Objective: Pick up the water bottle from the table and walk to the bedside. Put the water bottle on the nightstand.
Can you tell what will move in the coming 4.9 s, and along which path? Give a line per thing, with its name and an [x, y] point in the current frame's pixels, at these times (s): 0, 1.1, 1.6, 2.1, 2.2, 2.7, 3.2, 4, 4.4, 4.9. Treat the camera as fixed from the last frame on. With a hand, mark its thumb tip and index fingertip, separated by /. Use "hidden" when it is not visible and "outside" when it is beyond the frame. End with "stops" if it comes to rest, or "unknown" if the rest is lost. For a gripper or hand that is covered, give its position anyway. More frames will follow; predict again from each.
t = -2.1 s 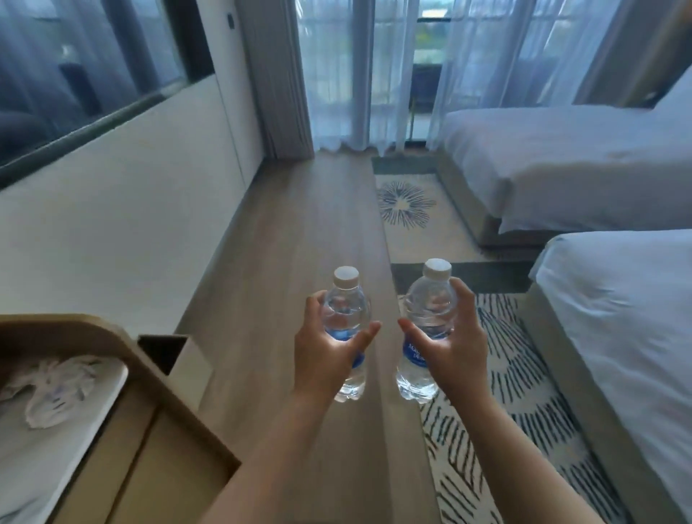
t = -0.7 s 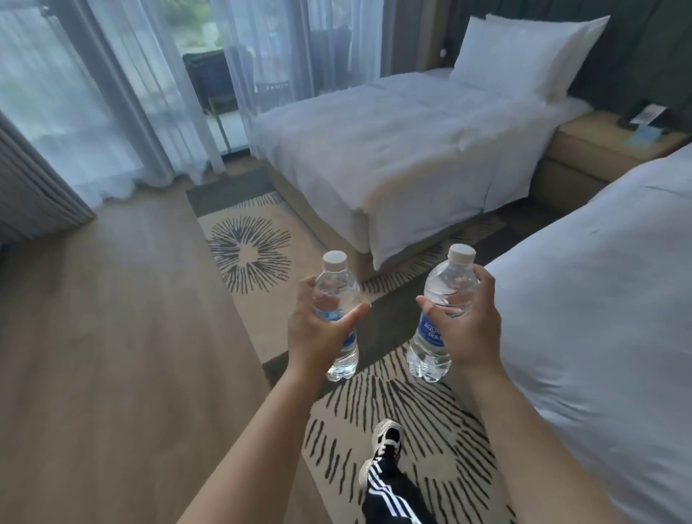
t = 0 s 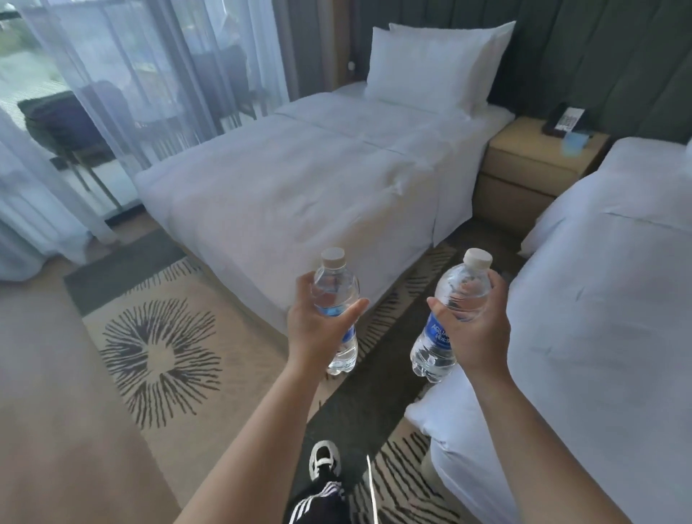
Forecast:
clear water bottle with blue label: [336, 313] [456, 142] [504, 107] [519, 77] [522, 71] [539, 62] [549, 64] [536, 93] stops
clear water bottle with blue label: [451, 318] [506, 160] [551, 110] [557, 73] [561, 67] [580, 55] [581, 62] [560, 85] [554, 88] [550, 93]
left hand: [369, 303]/[328, 276] [474, 137]/[461, 127] [521, 100]/[504, 98] [533, 69]/[520, 71] [537, 63]/[524, 66] [551, 57]/[540, 56] [558, 60]/[548, 60] [535, 96]/[538, 87] [542, 90]/[534, 88] [539, 92]/[537, 88]
right hand: [428, 301]/[476, 267] [498, 152]/[528, 145] [543, 107]/[568, 96] [551, 75]/[573, 61] [555, 69]/[576, 55] [574, 56]/[592, 46] [574, 62]/[589, 56] [555, 84]/[567, 80] [549, 86]/[561, 82] [546, 92]/[555, 89]

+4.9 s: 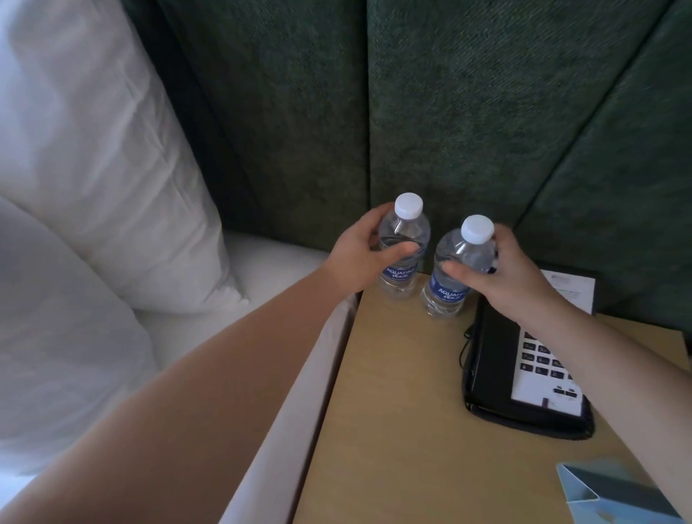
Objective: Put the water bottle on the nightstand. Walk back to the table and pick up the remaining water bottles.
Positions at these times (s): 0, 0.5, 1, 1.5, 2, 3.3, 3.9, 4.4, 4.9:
clear water bottle with blue label: [458, 268] [456, 254] [456, 249] [459, 255] [459, 255] hidden hidden hidden hidden
left hand: [411, 250]/[396, 213] [413, 243]/[397, 212] [414, 239]/[386, 194] [438, 294]/[393, 226] unknown
right hand: [442, 264]/[469, 221] [440, 250]/[479, 222] [438, 253]/[489, 219] outside/[689, 324] unknown

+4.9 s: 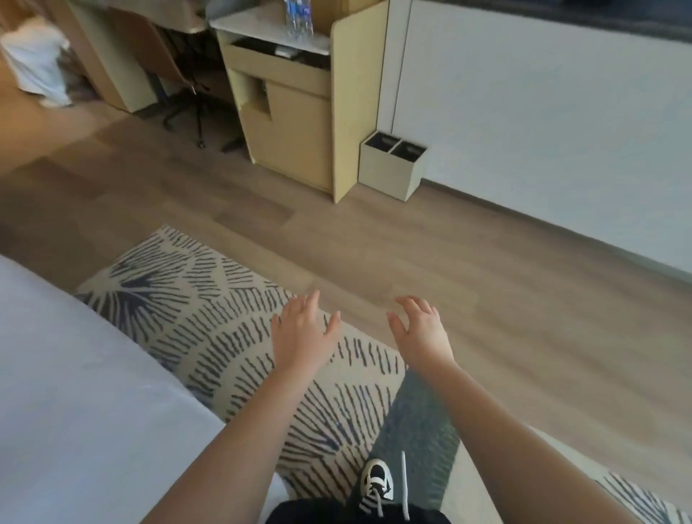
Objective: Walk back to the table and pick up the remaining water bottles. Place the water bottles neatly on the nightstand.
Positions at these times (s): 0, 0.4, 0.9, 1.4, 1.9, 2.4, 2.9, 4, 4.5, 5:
clear water bottle with blue label: [292, 13] [292, 13] [292, 13] [292, 13] [292, 13] [292, 13] [292, 13] [291, 9] [290, 18] [297, 37]
clear water bottle with blue label: [305, 15] [305, 15] [305, 15] [305, 15] [305, 15] [305, 15] [305, 15] [302, 11] [295, 17] [281, 35]
left hand: [336, 308]/[314, 288] [307, 224]/[286, 216] [250, 135]/[235, 131] [247, 88]/[236, 85] [264, 30]/[257, 27] [273, 13]/[271, 9] [279, 2]/outside outside outside [282, 16]/[299, 10]
right hand: [392, 310]/[398, 297] [353, 221]/[356, 215] [280, 138]/[285, 138] [267, 87]/[272, 90] [281, 31]/[285, 33] [296, 18]/[303, 21] [296, 13]/[307, 13] outside [286, 4]/[300, 1] [282, 25]/[288, 24]

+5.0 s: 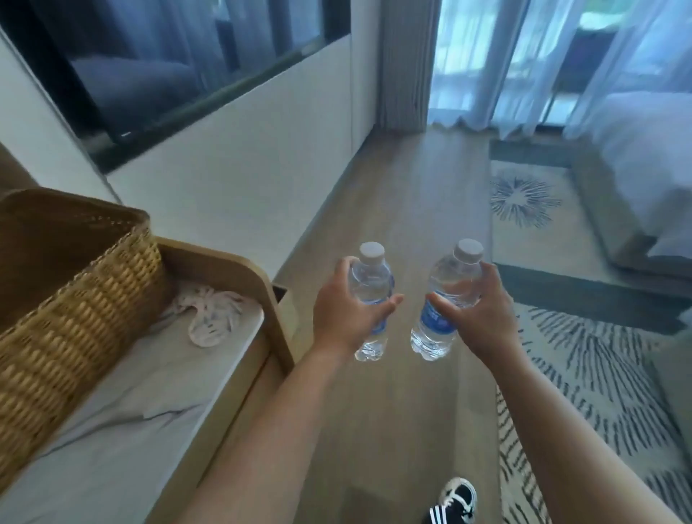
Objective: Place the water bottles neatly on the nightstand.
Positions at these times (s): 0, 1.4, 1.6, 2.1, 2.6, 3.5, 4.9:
clear water bottle with blue label: [371, 303] [634, 158] [648, 139] outside outside outside outside
clear water bottle with blue label: [447, 300] outside outside outside outside outside outside
left hand: [404, 295]/[365, 265] [665, 150]/[645, 135] [676, 132]/[660, 117] outside outside outside outside
right hand: [425, 297]/[460, 264] outside outside outside outside outside outside

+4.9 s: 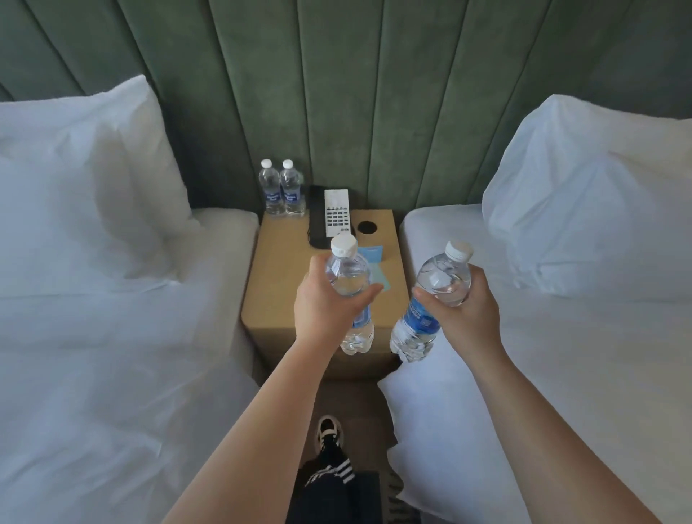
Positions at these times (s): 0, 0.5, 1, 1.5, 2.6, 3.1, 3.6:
clear water bottle with blue label: [350, 295] [357, 171] [364, 178] stops
clear water bottle with blue label: [431, 301] [406, 165] [395, 173] [389, 183] [387, 183] [386, 183] [381, 181]
left hand: [380, 284]/[340, 256] [376, 166]/[350, 155] [377, 175]/[360, 164] [375, 186]/[361, 176] [363, 177]/[361, 174] [370, 177]/[361, 169] [369, 178]/[358, 170]
right hand: [415, 286]/[449, 262] [395, 156]/[415, 149] [386, 169]/[400, 161] [379, 183]/[393, 174] [387, 182]/[390, 172] [386, 182]/[388, 170] [379, 181]/[386, 169]

